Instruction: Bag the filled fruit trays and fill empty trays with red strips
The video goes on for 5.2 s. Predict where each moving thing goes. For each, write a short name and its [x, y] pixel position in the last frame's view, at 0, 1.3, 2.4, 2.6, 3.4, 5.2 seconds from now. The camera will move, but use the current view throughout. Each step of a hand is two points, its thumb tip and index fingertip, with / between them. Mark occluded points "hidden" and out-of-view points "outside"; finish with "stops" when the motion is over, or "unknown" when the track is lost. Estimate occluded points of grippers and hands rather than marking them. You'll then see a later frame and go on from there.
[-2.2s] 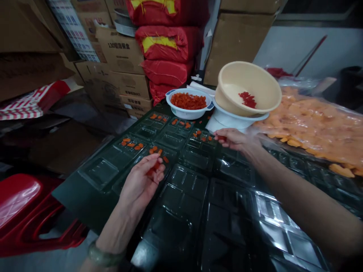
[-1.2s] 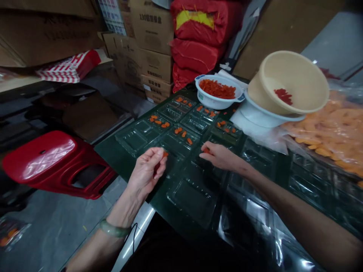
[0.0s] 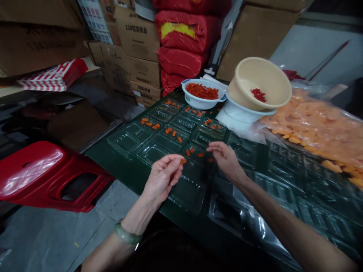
left hand: [183, 159]/[183, 160] [211, 167]/[205, 168] [176, 140]/[178, 142] [179, 139]/[180, 141] [197, 134]/[198, 134] unknown
right hand: [213, 152]/[211, 147] [212, 159]/[211, 159] [225, 152]/[221, 154] [206, 141]/[205, 143] [250, 125]/[253, 127] outside

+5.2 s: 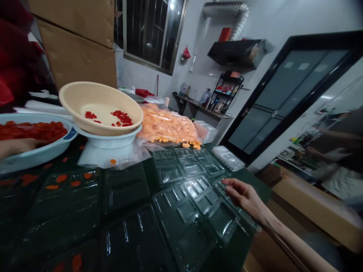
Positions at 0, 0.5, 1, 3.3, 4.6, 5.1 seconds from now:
right hand: [225, 187]/[223, 185] [217, 181]/[214, 184] [173, 181]/[171, 176] [115, 153]/[120, 161] [130, 149]/[133, 149] [132, 152]/[135, 152]

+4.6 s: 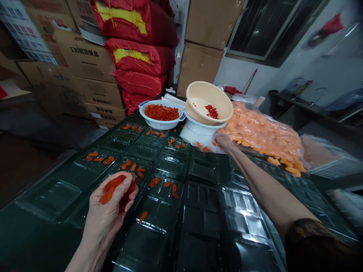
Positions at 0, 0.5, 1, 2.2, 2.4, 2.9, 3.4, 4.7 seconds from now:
large handful of red strips: [116, 190] [87, 199] [51, 219] [44, 218] [40, 229] [44, 252] [38, 263] [59, 262]
red fruit strip: hidden hidden hidden hidden [183, 173] [201, 183] [195, 188] [195, 188]
left hand: [133, 177]/[130, 176] [109, 181]/[105, 180] [80, 197]/[76, 196] [74, 199]/[70, 198] [69, 206]/[66, 206] [75, 228]/[73, 225] [72, 237]/[70, 232] [89, 240]/[87, 234]

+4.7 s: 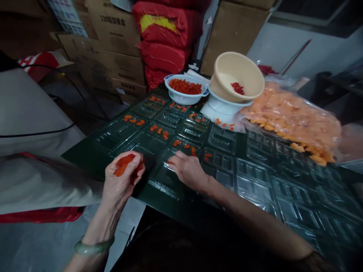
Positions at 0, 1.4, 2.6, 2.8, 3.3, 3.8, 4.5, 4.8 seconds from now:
large handful of red strips: [125, 164] [165, 161] [206, 171] [231, 176] [264, 193] [251, 145] [194, 129] [193, 128]
left hand: [140, 157]/[137, 156] [181, 158]/[177, 156] [224, 170]/[216, 167] [245, 176]/[241, 170] [267, 183]/[283, 181] [273, 140]/[261, 139] [207, 125]/[199, 127] [205, 125]/[197, 127]
right hand: [171, 164]/[171, 166] [243, 150]/[245, 145] [237, 170]/[231, 176] [233, 167]/[230, 171] [247, 166]/[247, 172] unknown

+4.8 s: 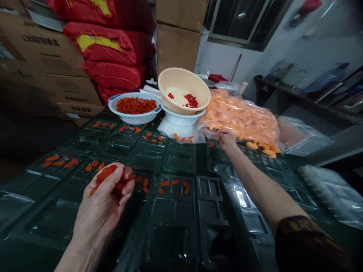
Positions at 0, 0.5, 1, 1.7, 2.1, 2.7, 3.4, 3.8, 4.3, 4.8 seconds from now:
large handful of red strips: [109, 178] [112, 181] [114, 182] [116, 182] [115, 181] [115, 186] [126, 191] [125, 192] [125, 191] [162, 192]
left hand: [128, 168]/[121, 170] [130, 172]/[125, 173] [132, 174]/[127, 176] [133, 175]/[129, 176] [133, 173]/[127, 175] [134, 177]/[127, 178] [146, 181]/[139, 180] [144, 182]/[137, 181] [146, 183]/[139, 181] [182, 189]/[171, 184]

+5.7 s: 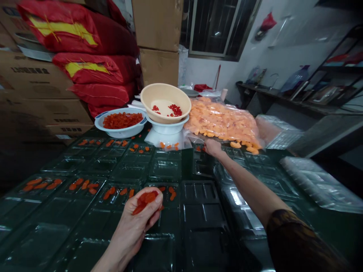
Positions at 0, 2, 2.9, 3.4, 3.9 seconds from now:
large handful of red strips: [145, 201] [208, 169] [182, 167] [182, 169] [185, 171]
left hand: [165, 194]/[159, 194] [216, 163]/[215, 156] [189, 155]/[193, 158] [191, 159]/[193, 159] [193, 160]/[195, 161]
right hand: [203, 145]/[206, 144] [208, 173]/[208, 173] [233, 143]/[234, 142] [229, 140]/[229, 141] [236, 143]/[235, 143]

